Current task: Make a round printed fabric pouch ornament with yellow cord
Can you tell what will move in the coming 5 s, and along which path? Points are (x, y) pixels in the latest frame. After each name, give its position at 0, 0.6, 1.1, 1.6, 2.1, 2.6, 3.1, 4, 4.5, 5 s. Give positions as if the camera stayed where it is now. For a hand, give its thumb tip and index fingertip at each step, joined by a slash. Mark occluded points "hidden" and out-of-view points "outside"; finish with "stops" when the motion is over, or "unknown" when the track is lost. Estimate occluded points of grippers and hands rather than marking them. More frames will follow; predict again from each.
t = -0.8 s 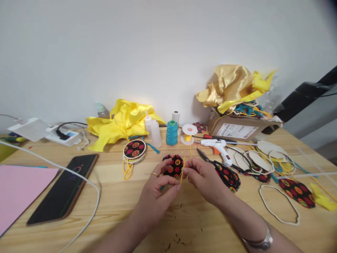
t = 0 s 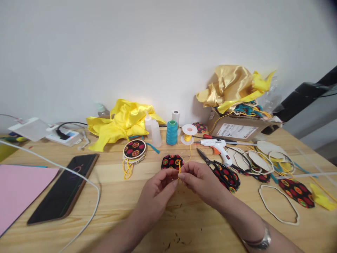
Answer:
yellow cord piece: (180, 171) (178, 173) (177, 175) (174, 172) (171, 171) (175, 171) (179, 174) (178, 173) (182, 170) (182, 169)
left hand: (179, 181)/(181, 173) (179, 178)/(180, 182) (178, 179)/(178, 185) (173, 172)/(175, 177) (172, 170)/(172, 173) (175, 170)/(175, 173) (178, 173)/(179, 178) (178, 176)/(179, 183) (175, 176)/(178, 180) (182, 188)/(186, 193)
right hand: (180, 175)/(182, 179) (178, 177)/(180, 179) (176, 178)/(180, 180) (180, 170)/(185, 179) (175, 195)/(172, 197) (178, 167)/(177, 169) (179, 170)/(183, 177) (179, 174)/(181, 178) (185, 166)/(187, 172) (181, 169)/(185, 176)

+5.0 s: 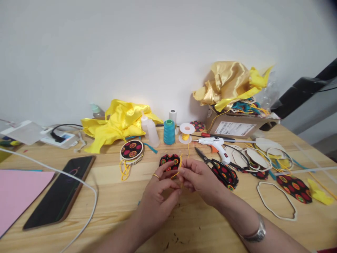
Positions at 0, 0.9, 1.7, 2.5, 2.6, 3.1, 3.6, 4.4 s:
yellow cord piece: (180, 169) (176, 174) (176, 173) (173, 173) (172, 172) (171, 173) (170, 174) (178, 173)
left hand: (179, 188)/(184, 193) (179, 181)/(182, 179) (177, 179)/(176, 184) (173, 173)/(173, 177) (172, 172)/(173, 175) (170, 171)/(171, 174) (172, 173)/(171, 174) (180, 173)/(180, 177)
right hand: (178, 169)/(182, 176) (177, 177)/(177, 183) (174, 177)/(179, 180) (178, 171)/(178, 178) (179, 170)/(183, 178) (175, 184)/(178, 189) (167, 198)/(172, 197) (176, 169)/(182, 174)

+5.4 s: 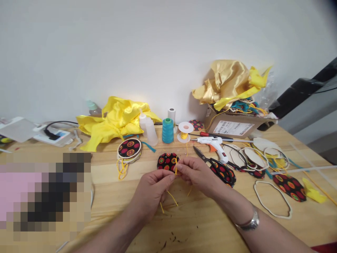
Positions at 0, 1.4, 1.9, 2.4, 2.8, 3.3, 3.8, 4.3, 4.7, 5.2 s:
yellow cord piece: (176, 171) (178, 170) (176, 171) (175, 169) (175, 171) (173, 170) (169, 169) (173, 171) (176, 173) (177, 171)
left hand: (176, 173)/(177, 180) (178, 182)/(182, 185) (176, 177)/(174, 170) (177, 174)/(179, 177) (177, 176)/(177, 179) (173, 170)/(174, 174) (171, 168)/(171, 170) (173, 170)/(173, 174) (177, 174)/(179, 177) (178, 174)/(180, 178)
right hand: (176, 165)/(183, 175) (178, 167)/(182, 172) (177, 170)/(180, 175) (176, 173)/(179, 177) (176, 173)/(179, 177) (179, 167)/(181, 175) (172, 192)/(172, 194) (178, 163)/(177, 167) (174, 170)/(179, 176) (177, 169)/(182, 174)

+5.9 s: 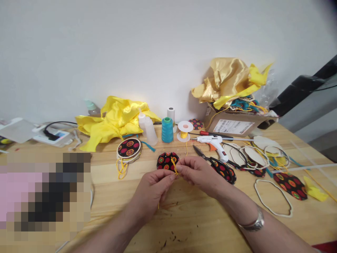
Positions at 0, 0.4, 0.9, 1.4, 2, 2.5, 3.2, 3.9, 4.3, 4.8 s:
left hand: (176, 173)/(177, 181) (177, 174)/(179, 181) (171, 172)/(175, 176) (179, 183)/(183, 186) (177, 177)/(180, 175) (176, 176)/(177, 179) (172, 170)/(173, 173) (171, 169)/(170, 170) (176, 173)/(177, 177) (176, 174)/(178, 178)
right hand: (176, 167)/(180, 176) (177, 174)/(178, 177) (182, 164)/(183, 169) (177, 168)/(182, 174) (177, 172)/(179, 176) (175, 174)/(179, 178) (178, 167)/(184, 176) (171, 188)/(176, 190) (172, 167)/(175, 172) (174, 167)/(178, 173)

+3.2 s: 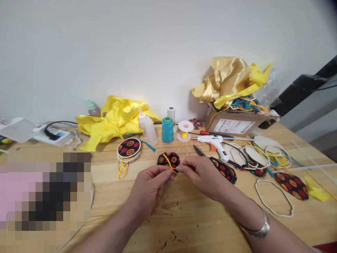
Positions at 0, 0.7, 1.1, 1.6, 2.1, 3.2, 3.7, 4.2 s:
yellow cord piece: (172, 169) (171, 168) (175, 171) (177, 171) (177, 171) (176, 171) (179, 168) (180, 168)
left hand: (172, 170)/(173, 173) (172, 168)/(170, 170) (176, 173)/(177, 176) (177, 174)/(178, 178) (177, 173)/(176, 180) (174, 171)/(174, 177) (175, 180)/(179, 183) (175, 183)/(180, 181)
right hand: (179, 167)/(184, 176) (171, 188)/(176, 190) (172, 167)/(176, 172) (175, 167)/(179, 173) (175, 166)/(179, 172) (178, 167)/(182, 173) (179, 164)/(182, 170) (178, 165)/(183, 170)

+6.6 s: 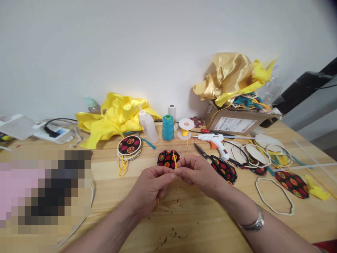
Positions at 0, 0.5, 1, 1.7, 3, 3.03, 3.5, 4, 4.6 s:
left hand: (177, 173)/(176, 177) (172, 166)/(174, 171) (173, 167)/(171, 174) (178, 172)/(179, 177) (175, 169)/(177, 175) (175, 169)/(177, 174) (174, 176)/(180, 179) (177, 181)/(180, 182) (177, 173)/(178, 177)
right hand: (174, 170)/(179, 175) (178, 166)/(182, 174) (169, 200)/(172, 198) (175, 169)/(180, 174) (179, 169)/(180, 173) (180, 167)/(181, 173) (182, 160)/(184, 167) (178, 166)/(183, 171) (177, 171)/(180, 175)

